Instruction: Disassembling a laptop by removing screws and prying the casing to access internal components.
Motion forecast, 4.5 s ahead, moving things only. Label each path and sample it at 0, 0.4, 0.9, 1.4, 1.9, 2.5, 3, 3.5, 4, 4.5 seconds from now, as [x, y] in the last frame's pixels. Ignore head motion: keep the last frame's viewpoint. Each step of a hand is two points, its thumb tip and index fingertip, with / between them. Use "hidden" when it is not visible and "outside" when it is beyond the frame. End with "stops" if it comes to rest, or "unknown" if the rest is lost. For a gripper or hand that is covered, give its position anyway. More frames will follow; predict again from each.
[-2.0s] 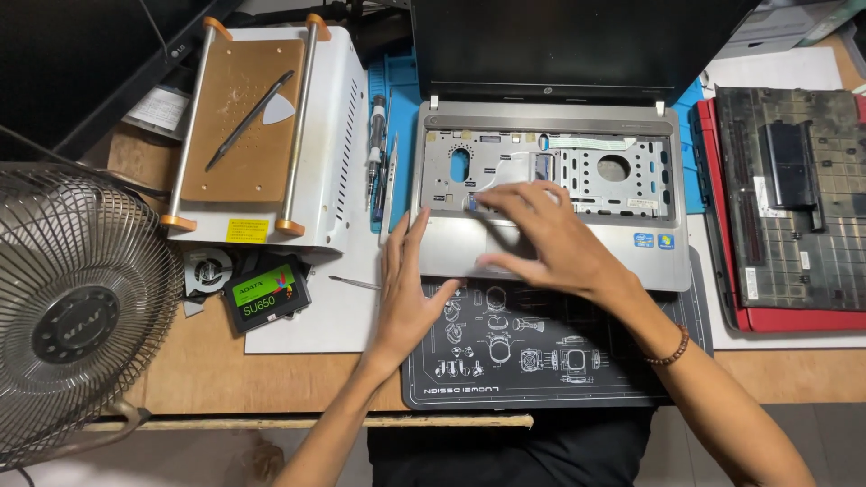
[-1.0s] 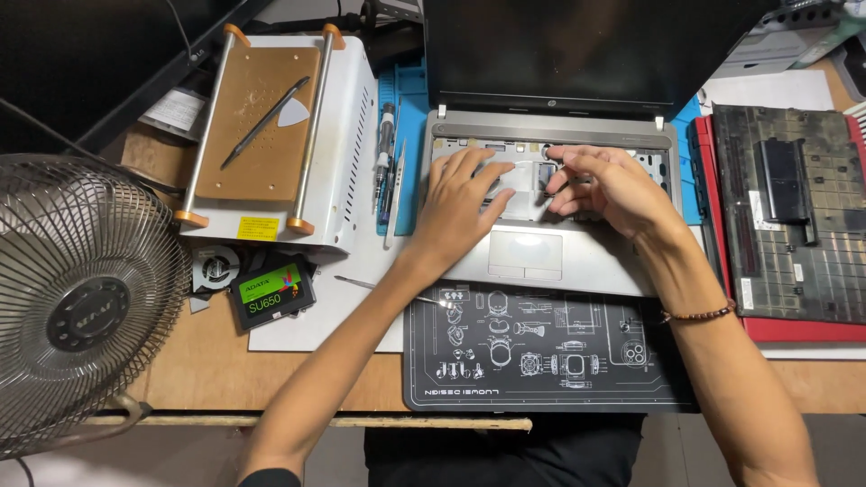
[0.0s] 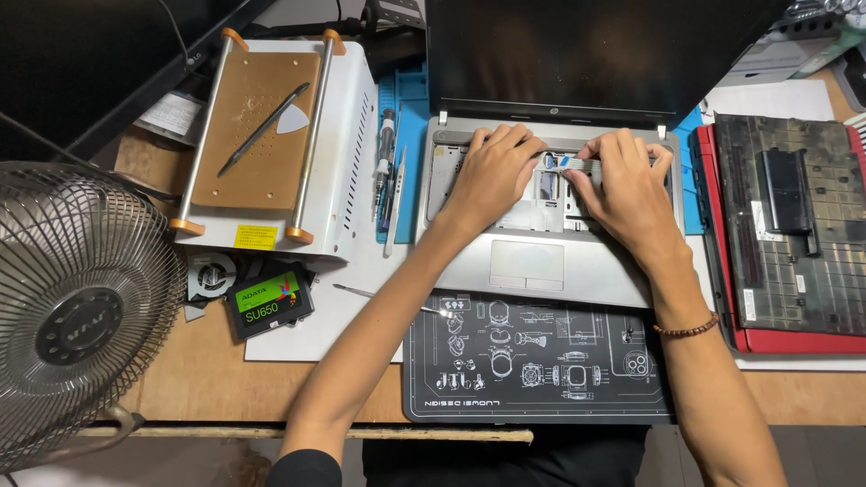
silver laptop palm rest cover: [552, 211] [552, 211] [552, 211] [552, 211] [552, 211] [552, 211] [554, 210] [561, 197] stops
left hand: [536, 161]/[543, 153] [527, 165]/[536, 150] [472, 108]/[483, 105] [455, 197]/[461, 193] [427, 187]/[427, 160] [421, 186]/[415, 157] [421, 187]/[415, 159] [428, 245]/[401, 186] [465, 259]/[398, 183] [464, 266]/[400, 186]
right hand: [573, 172]/[586, 159] [533, 226]/[543, 189] [485, 304]/[483, 225] [476, 299]/[464, 238] [474, 298]/[462, 237] [470, 295]/[464, 240] [472, 298]/[464, 245] [469, 281]/[467, 223] [471, 276]/[467, 214] [483, 280]/[476, 213]

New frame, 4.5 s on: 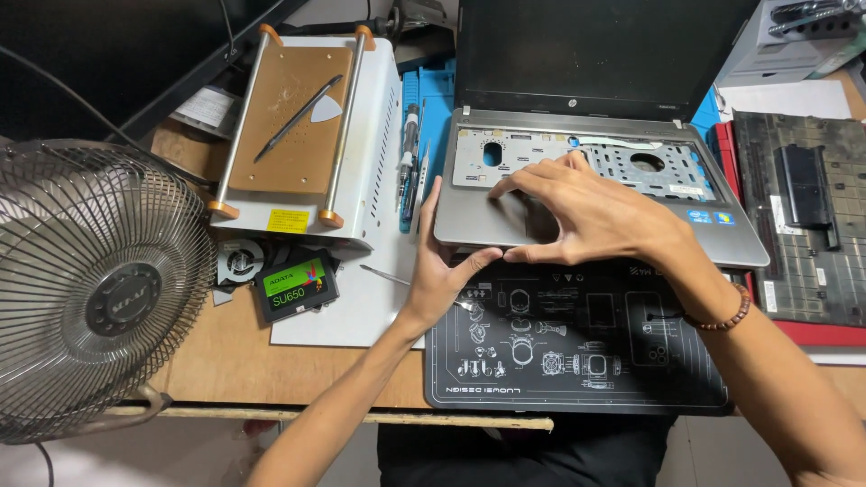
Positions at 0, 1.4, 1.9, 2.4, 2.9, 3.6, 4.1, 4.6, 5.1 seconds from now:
left hand: [493, 252]/[431, 175] [470, 249]/[439, 185] [460, 265]/[441, 192] [466, 259]/[440, 192] [469, 247]/[440, 187] [472, 242]/[439, 183] [483, 254]/[433, 181] stops
right hand: [513, 265]/[505, 201] [510, 266]/[504, 203] [545, 274]/[530, 216] [601, 260]/[589, 238] [607, 250]/[599, 237] [633, 280]/[668, 205] [648, 265]/[697, 210] [705, 231]/[717, 220] [725, 223]/[719, 208]

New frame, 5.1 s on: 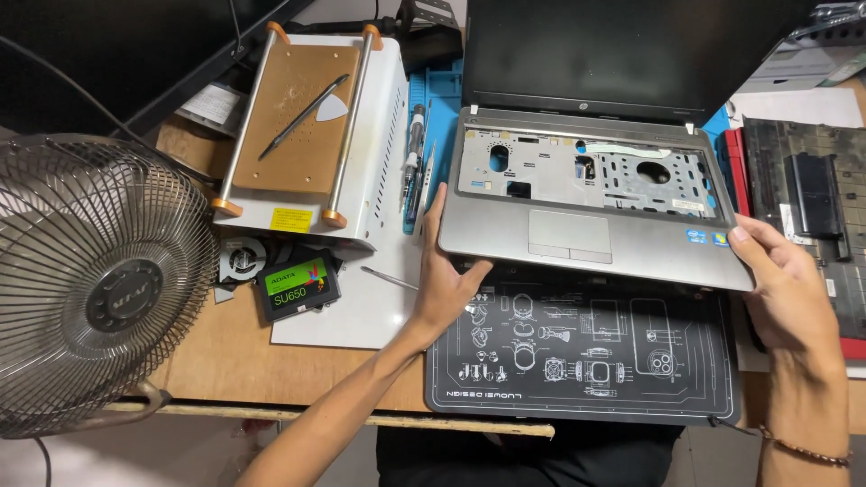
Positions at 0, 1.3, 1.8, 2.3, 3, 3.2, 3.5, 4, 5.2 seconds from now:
silver laptop palm rest cover: [590, 193] [624, 200] [553, 265] [521, 242] [540, 326] [536, 339] [527, 339] [584, 280] [652, 209]
left hand: [490, 257]/[439, 187] [473, 280]/[402, 199] [490, 304]/[413, 179] [445, 264]/[428, 163] [470, 257]/[515, 239] [481, 269]/[487, 283] [469, 245]/[477, 289] [427, 217]/[497, 245] [475, 233]/[471, 193]
right hand: [735, 231]/[728, 216] [810, 252]/[807, 241] [738, 283]/[735, 279] [661, 310]/[651, 293] [665, 274]/[666, 220] [648, 249]/[634, 218] [657, 253]/[628, 247] [764, 238]/[735, 228] [833, 247]/[824, 228]

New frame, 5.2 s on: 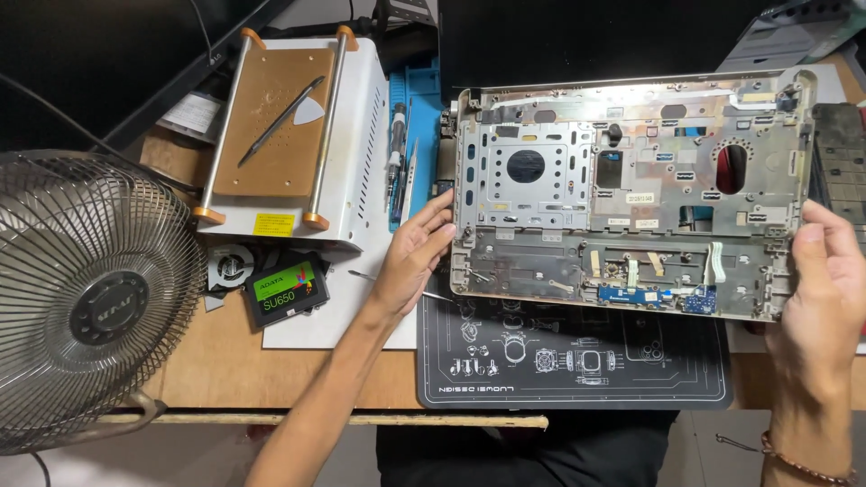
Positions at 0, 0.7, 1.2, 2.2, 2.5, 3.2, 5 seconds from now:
silver laptop palm rest cover: [629, 196] [634, 244] [718, 271] [766, 266] [746, 277] [804, 263] [803, 227]
black laptop battery: [800, 167] [800, 167] [800, 167] hidden hidden outside outside
left hand: [455, 229]/[451, 189] [479, 184]/[490, 150] [616, 143]/[646, 112] [695, 98]/[688, 120] [695, 110]/[691, 129] [796, 103]/[777, 115] outside
right hand: [810, 225]/[802, 207] [793, 332]/[779, 328] [830, 404]/[810, 416] outside outside outside outside

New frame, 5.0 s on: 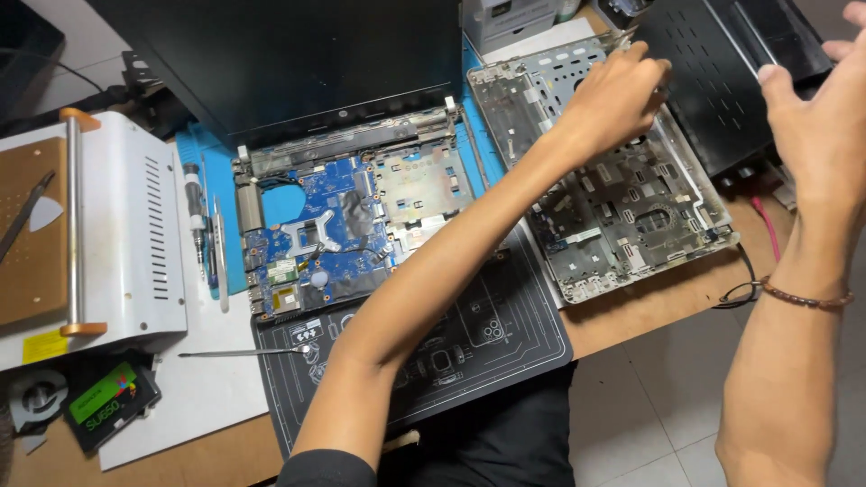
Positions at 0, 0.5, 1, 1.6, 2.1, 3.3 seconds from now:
left hand: [652, 97]/[656, 92] [415, 136]/[427, 125] [386, 267]/[387, 258] [380, 275]/[391, 257] [388, 277]/[398, 260] [396, 281]/[394, 257]
right hand: [775, 65]/[848, 14] [510, 135]/[523, 90] [389, 224]/[380, 220] [391, 235]/[386, 237] [393, 234]/[388, 235] [403, 225]/[402, 226]

